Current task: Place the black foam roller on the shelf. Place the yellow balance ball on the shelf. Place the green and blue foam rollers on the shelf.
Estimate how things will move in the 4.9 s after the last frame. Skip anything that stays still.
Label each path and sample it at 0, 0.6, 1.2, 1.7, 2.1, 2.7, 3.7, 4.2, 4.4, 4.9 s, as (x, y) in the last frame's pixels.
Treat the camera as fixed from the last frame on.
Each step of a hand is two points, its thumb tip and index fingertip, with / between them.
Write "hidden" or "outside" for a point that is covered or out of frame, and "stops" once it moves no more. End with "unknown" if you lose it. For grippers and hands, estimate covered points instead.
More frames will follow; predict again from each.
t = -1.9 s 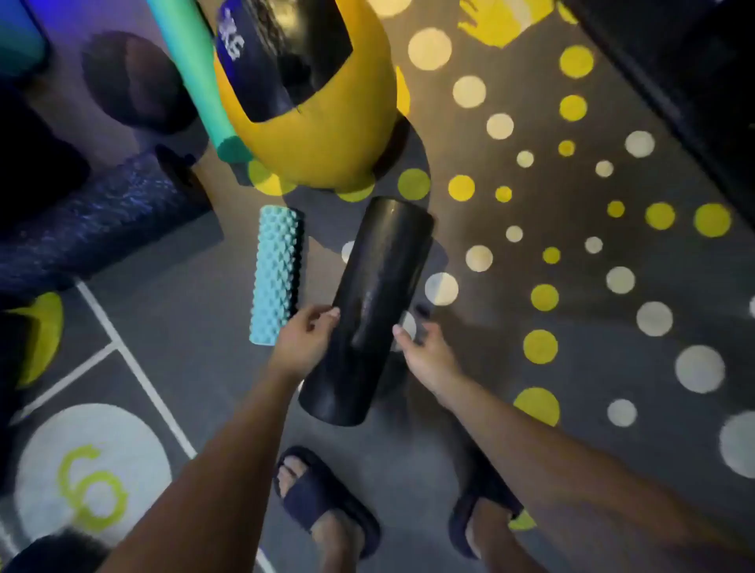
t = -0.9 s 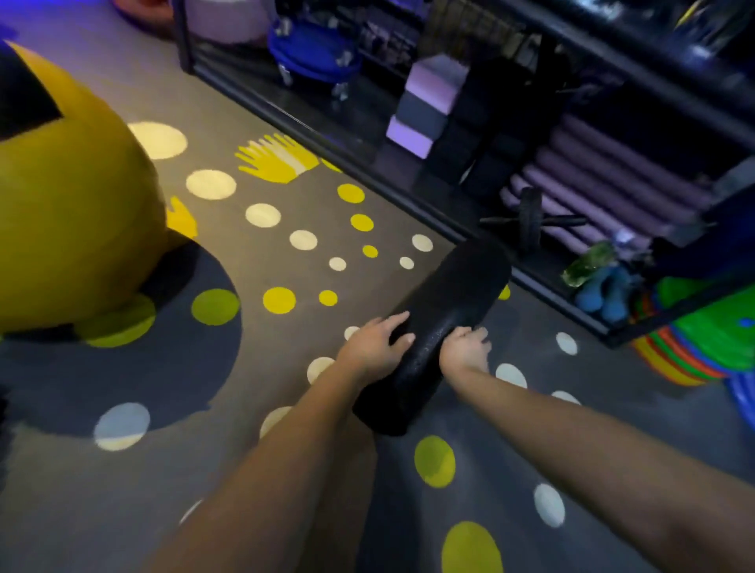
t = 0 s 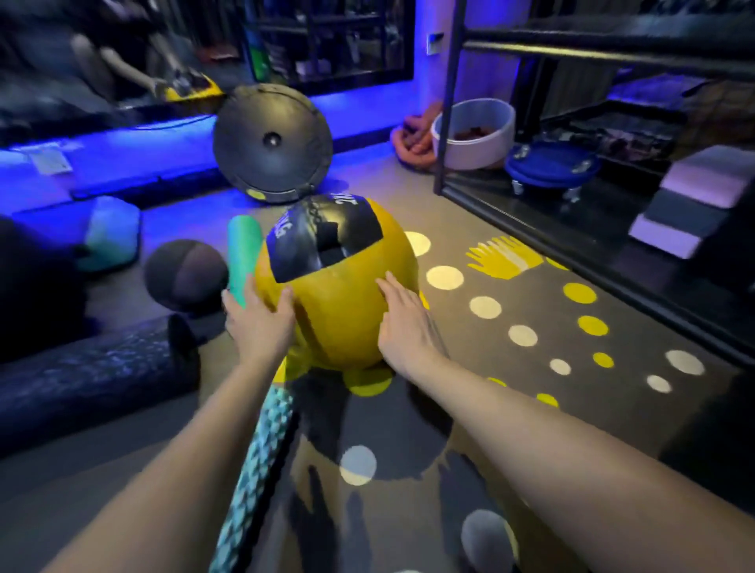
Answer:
large yellow ball: (336, 281) (453, 262) (468, 255) stops
light blue knobby foam roller: (254, 473) (254, 473) (238, 484) (329, 395) (313, 390) (377, 405) outside outside stops
green foam roller: (243, 254) (243, 254) (243, 254) (232, 279) (235, 279) (252, 346) outside (645, 544) stops
left hand: (293, 290)/(254, 282) (451, 302)/(460, 250) (281, 447)/(244, 442) (259, 314)/(230, 311) (277, 316)/(233, 308) (277, 341)/(279, 351) (656, 558)/(626, 474) (486, 392)/(496, 377) (340, 342)/(349, 333) (16, 502)/(6, 469)
right hand: (392, 317)/(381, 279) (528, 351)/(512, 307) (298, 468)/(319, 422) (317, 409)/(373, 387) (310, 413)/(361, 382) (354, 402)/(399, 385) outside (640, 393)/(636, 377) (459, 344)/(463, 330) (196, 421)/(207, 400)

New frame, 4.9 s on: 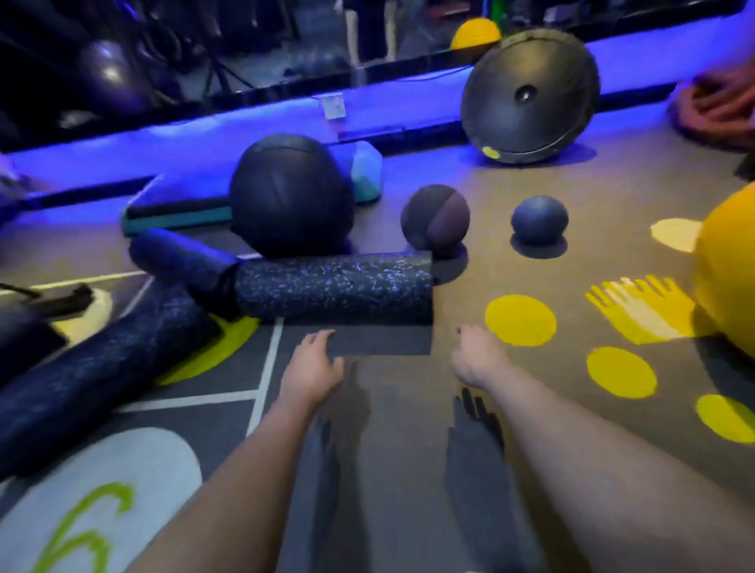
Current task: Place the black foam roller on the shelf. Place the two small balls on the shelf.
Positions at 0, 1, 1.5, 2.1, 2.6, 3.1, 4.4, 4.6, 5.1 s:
black blue-speckled foam roller: (334, 288) (327, 349) (447, 330) outside outside outside stops
brown and black medicine ball: (435, 217) (435, 217) (435, 217) (435, 217) (435, 217) (435, 217) (471, 195) (480, 186) (510, 196)
small blue ball: (539, 220) (539, 220) (539, 220) (539, 220) (539, 220) (539, 220) (539, 206) (540, 209) (568, 228)
left hand: (337, 359)/(329, 333) (299, 327)/(282, 373) (429, 311)/(352, 310) outside outside (440, 359)/(452, 348) (487, 214)/(480, 185) (498, 180)/(506, 163) (503, 168)/(500, 171)
right hand: (460, 351)/(465, 336) (418, 280)/(428, 299) (443, 344)/(452, 348) outside outside (560, 349)/(547, 324) (523, 224)/(556, 197) (522, 231)/(559, 188) (552, 252)/(598, 237)

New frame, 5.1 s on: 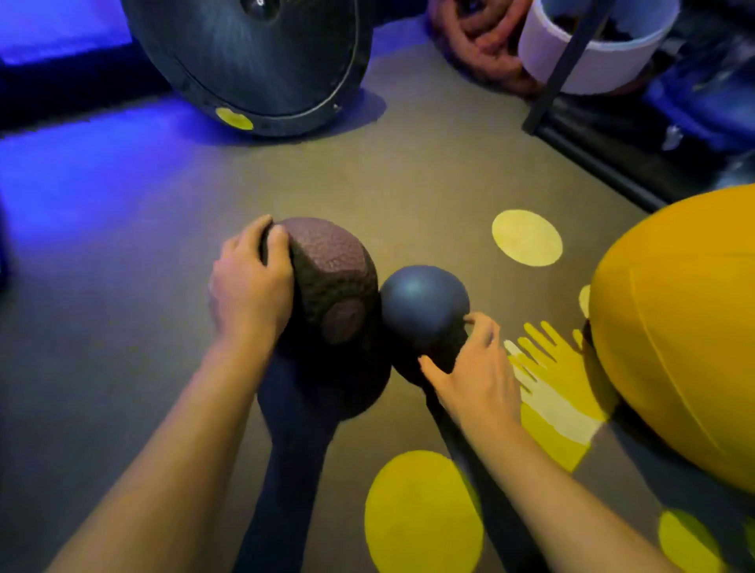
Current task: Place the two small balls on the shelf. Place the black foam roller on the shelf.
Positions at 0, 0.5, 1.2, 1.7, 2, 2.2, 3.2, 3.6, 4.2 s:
brown and black medicine ball: (316, 287) (351, 296) (454, 305) (516, 284) (622, 313) (694, 370) hidden hidden hidden
small blue ball: (425, 307) (445, 311) (472, 394) (647, 460) (658, 464) (706, 515) hidden hidden hidden
left hand: (278, 230)/(269, 218) (324, 229)/(283, 229) (490, 194)/(471, 163) (512, 283)/(489, 228) (578, 331)/(622, 275) (623, 347)/(644, 279) unknown
right hand: (418, 362)/(472, 317) (424, 362)/(432, 297) (453, 440)/(449, 365) (563, 455)/(601, 392) (581, 485)/(594, 388) (654, 500)/(641, 411) unknown

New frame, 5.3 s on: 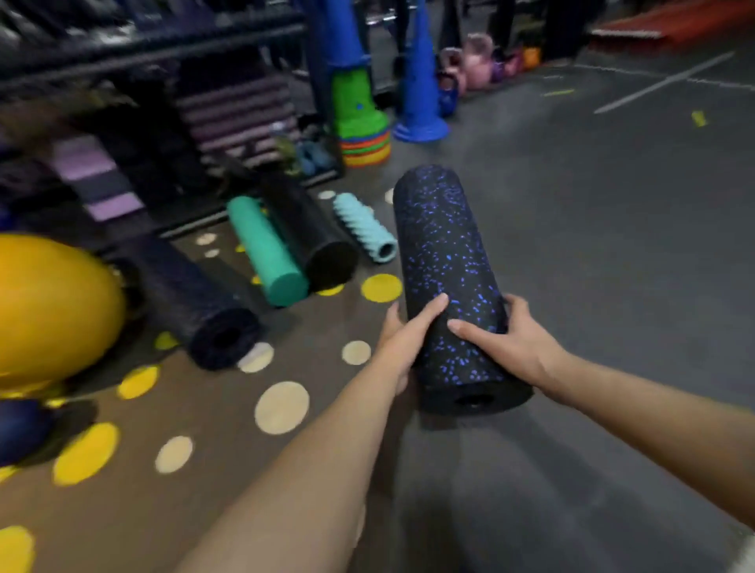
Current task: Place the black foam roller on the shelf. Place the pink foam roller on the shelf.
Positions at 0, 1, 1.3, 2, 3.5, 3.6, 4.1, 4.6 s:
black blue-speckled foam roller: (454, 289) hidden hidden hidden (225, 253) stops
black blue-speckled foam roller: outside outside outside outside (132, 250) stops
left hand: (452, 299)/(428, 300) (539, 400)/(551, 399) outside (621, 412)/(619, 439) (284, 278)/(292, 274) (388, 283)/(393, 279) outside outside
right hand: (447, 325)/(496, 296) (628, 494)/(634, 464) outside (564, 465)/(638, 366) (343, 315)/(347, 307) (432, 340)/(437, 330) outside unknown

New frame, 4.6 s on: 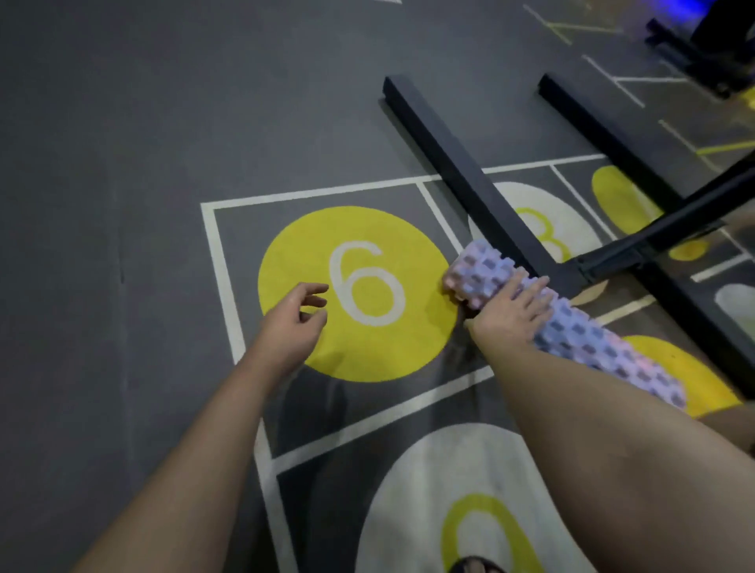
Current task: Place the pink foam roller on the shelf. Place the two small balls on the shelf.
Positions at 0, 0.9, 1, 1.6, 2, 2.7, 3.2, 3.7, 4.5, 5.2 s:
pink-purple knobby foam roller: (564, 328) (286, 349) (264, 357) outside outside hidden hidden hidden hidden hidden
left hand: (319, 309)/(326, 286) (214, 392)/(185, 292) (174, 403)/(156, 316) outside outside unknown
right hand: (489, 306)/(527, 272) (214, 395)/(223, 325) (191, 407)/(194, 312) outside outside unknown

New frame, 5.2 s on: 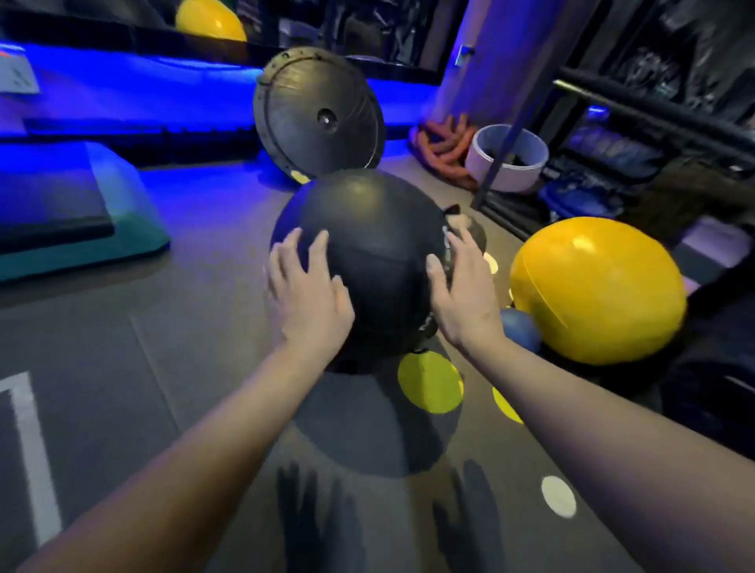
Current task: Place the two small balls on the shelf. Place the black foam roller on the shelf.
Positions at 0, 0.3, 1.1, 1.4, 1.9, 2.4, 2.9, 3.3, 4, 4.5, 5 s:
large black ball: (366, 266) (451, 262) hidden hidden hidden (499, 253) stops
black blue-speckled foam roller: hidden hidden hidden hidden outside (89, 539) (150, 516) (385, 328) (675, 217) outside outside
left hand: (331, 282)/(318, 237) (379, 326)/(396, 276) unknown
right hand: (432, 257)/(451, 236) (433, 280)/(447, 242) outside outside outside/(64, 540) (170, 362)/(203, 384) (120, 478)/(185, 467) (402, 293)/(431, 297) (743, 186)/(653, 221) outside outside

